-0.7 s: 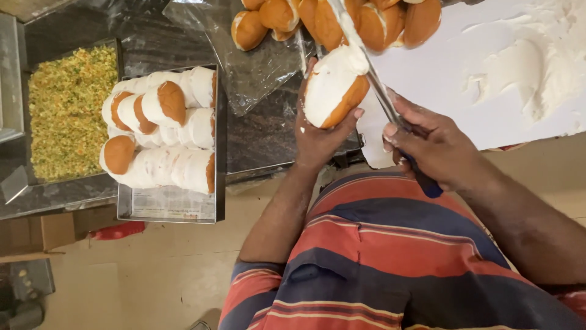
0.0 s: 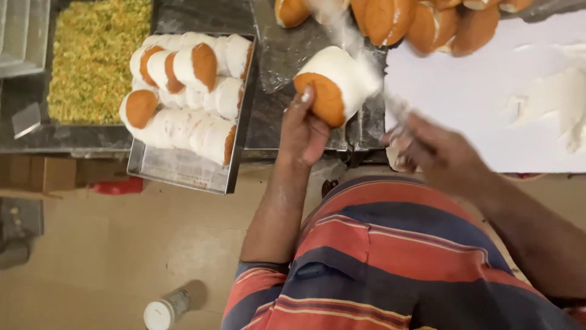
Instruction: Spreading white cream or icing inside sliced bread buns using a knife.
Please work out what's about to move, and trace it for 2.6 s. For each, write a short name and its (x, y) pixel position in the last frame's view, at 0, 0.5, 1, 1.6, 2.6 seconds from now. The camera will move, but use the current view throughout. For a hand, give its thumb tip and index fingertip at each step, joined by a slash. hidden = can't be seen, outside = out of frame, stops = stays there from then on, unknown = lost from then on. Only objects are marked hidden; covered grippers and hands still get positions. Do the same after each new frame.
cream-coated bun: (333, 85) (302, 87) (285, 93) (236, 114) (250, 116)
long spreading knife with blue handle: (377, 84) (321, 65) (298, 80) (271, 99) (278, 101)
left hand: (305, 88)/(321, 77) (279, 90)/(301, 76) (253, 108)/(272, 94) (219, 125)/(234, 110) (278, 131)/(227, 105)
right hand: (395, 155)/(387, 142) (362, 117)/(361, 107) unknown

